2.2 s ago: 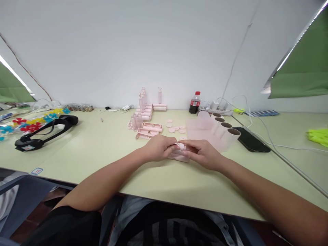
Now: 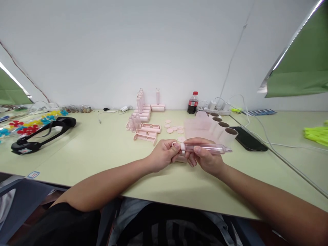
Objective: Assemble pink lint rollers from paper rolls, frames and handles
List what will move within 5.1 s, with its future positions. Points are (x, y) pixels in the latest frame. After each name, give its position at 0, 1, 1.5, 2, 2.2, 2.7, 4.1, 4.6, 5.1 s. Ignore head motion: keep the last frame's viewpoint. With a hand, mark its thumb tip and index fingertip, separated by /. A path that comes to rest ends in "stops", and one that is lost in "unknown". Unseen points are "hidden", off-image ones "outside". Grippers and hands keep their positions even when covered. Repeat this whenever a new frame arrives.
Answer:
pink translucent roller handle: (202, 148) (185, 126) (185, 127) (184, 125) (183, 124) (195, 134) (183, 151) (186, 155) (188, 157)
pink roller head with white roll: (179, 158) (179, 158) (179, 158) (179, 158) (179, 158) (176, 153) (168, 137) stops
left hand: (184, 142)/(179, 153) (172, 127)/(171, 138) (171, 128)/(170, 138) (170, 126)/(168, 136) (169, 126)/(168, 136) (179, 149)/(176, 145) (170, 134)/(168, 136) stops
right hand: (194, 147)/(185, 143) (248, 135)/(261, 124) (243, 138)/(259, 133) (250, 113)/(272, 104) (253, 94)/(260, 88) (188, 139)/(187, 139) (179, 154)/(176, 149) (182, 148)/(172, 148) (181, 146)/(172, 147)

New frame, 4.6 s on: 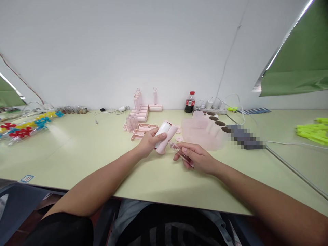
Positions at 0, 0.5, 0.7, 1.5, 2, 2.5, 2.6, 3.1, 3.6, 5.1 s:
pink translucent roller handle: (183, 156) (186, 158) (187, 159) (190, 159) (192, 157) (191, 160) (191, 161) (188, 159) (188, 156) (195, 153)
pink roller head with white roll: (166, 137) (166, 138) (167, 138) (171, 135) (179, 130) (176, 135) (175, 138) (170, 141) (170, 139) (178, 141)
translucent pink roller cover: (199, 119) (199, 119) (199, 119) (199, 119) (199, 119) (199, 119) (199, 119) (199, 119) (199, 119) (177, 111)
pink plastic roller frame: (137, 137) (137, 137) (137, 137) (137, 137) (137, 137) (145, 145) (146, 145) (151, 137) (147, 140) (139, 143)
left hand: (168, 134)/(166, 137) (169, 136)/(166, 136) (170, 138)/(168, 138) (157, 124)/(167, 130) (146, 132)/(148, 135) (145, 146)/(141, 146) (149, 144)/(143, 145) (159, 133)/(155, 138) (147, 141)/(143, 142) (172, 114)/(171, 103)
right hand: (180, 148)/(170, 148) (178, 147)/(170, 148) (178, 147)/(171, 149) (180, 146)/(178, 151) (183, 145)/(181, 144) (181, 145)/(181, 151) (179, 147)/(179, 149) (176, 156)/(182, 155) (176, 152)/(178, 150) (184, 153)/(188, 154)

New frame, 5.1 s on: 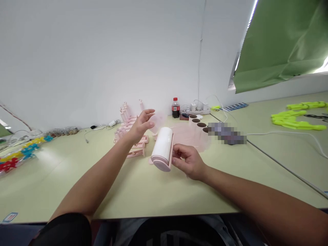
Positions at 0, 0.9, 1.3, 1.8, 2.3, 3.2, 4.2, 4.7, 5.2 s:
pink translucent roller handle: (180, 158) (178, 164) (179, 166) (182, 169) (168, 144) (176, 143) (144, 109) stops
pink roller head with white roll: (163, 148) (158, 150) (161, 150) (164, 143) (146, 133) (157, 144) (147, 120) (146, 122) (144, 121)
translucent pink roller cover: (158, 120) (152, 146) (158, 148) (160, 143) (142, 132) (154, 143) (147, 121) (146, 123) (144, 122)
left hand: (154, 124)/(154, 112) (148, 156)/(151, 134) (159, 167)/(159, 136) (165, 159)/(159, 133) (149, 139)/(141, 129) (151, 136)/(153, 140) (143, 152)/(143, 154) (127, 139)/(128, 143) (108, 134)/(109, 132)
right hand: (170, 159)/(175, 160) (166, 160)/(170, 163) (166, 158)/(171, 163) (168, 151)/(166, 158) (177, 141)/(169, 144) (173, 148)/(172, 141) (143, 105)/(145, 107) (142, 108)/(146, 104) (140, 105)/(142, 98)

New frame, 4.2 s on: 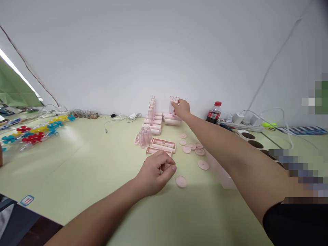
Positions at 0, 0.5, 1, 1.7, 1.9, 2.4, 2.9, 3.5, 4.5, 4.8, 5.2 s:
white paper roll: (266, 168) (266, 168) (266, 168) (266, 168) (266, 168) (266, 168) (280, 173) (211, 190) (204, 182) (205, 183) (208, 186)
round pink end cap: (181, 181) (181, 181) (181, 181) (181, 181) (181, 181) (181, 181) hidden hidden (204, 171) (211, 177) (213, 179)
left hand: (173, 167)/(173, 170) (154, 144)/(153, 148) (132, 131)/(132, 128) (147, 131)/(146, 132) (146, 130)/(145, 132) (146, 129)/(144, 130) (177, 179)/(185, 183) (164, 172)/(171, 179) (200, 174)/(202, 167) (205, 182)/(211, 175) (206, 184)/(214, 177)
right hand: (173, 103)/(173, 105) (171, 105)/(175, 101) (173, 104)/(176, 94) (199, 207)/(188, 192) (201, 220)/(190, 203) (258, 151)/(259, 142) (268, 164)/(285, 167) (205, 195)/(205, 170) (197, 188)/(197, 176) (197, 188)/(198, 178) (197, 187)/(196, 175)

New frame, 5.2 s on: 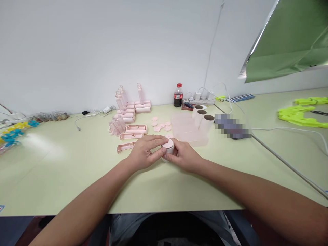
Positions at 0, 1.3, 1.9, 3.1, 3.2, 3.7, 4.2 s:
white paper roll: (168, 150) (149, 146) (149, 146) (156, 137) (157, 138) (158, 138) (148, 130)
round pink end cap: (168, 143) (143, 134) (142, 134) hidden hidden hidden hidden
round pink end cap: hidden hidden hidden (169, 138) (169, 140) (170, 139) (160, 128)
left hand: (165, 149)/(170, 143) (143, 130)/(145, 129) (143, 130)/(144, 129) (144, 127)/(147, 129) (145, 127)/(149, 129) (146, 127)/(149, 130) (138, 122)/(142, 128)
right hand: (162, 154)/(163, 147) (162, 152)/(163, 138) (160, 159)/(164, 151) (169, 143)/(172, 132) (169, 143)/(172, 131) (169, 143)/(171, 129) (168, 147)/(177, 122)

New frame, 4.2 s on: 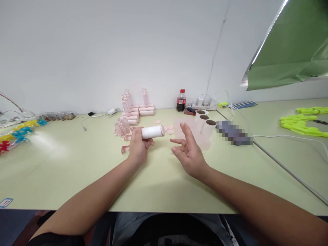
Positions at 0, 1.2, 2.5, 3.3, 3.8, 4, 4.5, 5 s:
pink plastic roller frame: (127, 148) (127, 148) (127, 148) (149, 160) (161, 158) (163, 158) (170, 161) (167, 159)
white paper roll: (152, 132) (154, 135) (163, 138) (153, 137) (154, 144) (157, 146) (157, 151) (157, 147)
left hand: (142, 124)/(146, 130) (160, 137)/(145, 121) (167, 146)/(156, 124) (155, 137)/(154, 126) (158, 141)/(160, 135) (160, 144)/(164, 137) (161, 147)/(166, 137) (161, 142)/(163, 137)
right hand: (171, 149)/(180, 125) (187, 147)/(178, 139) (171, 149)/(168, 147) (168, 152)/(164, 152) (171, 147)/(167, 147) (170, 144)/(170, 146) (167, 146)/(170, 144) (167, 142)/(173, 146)

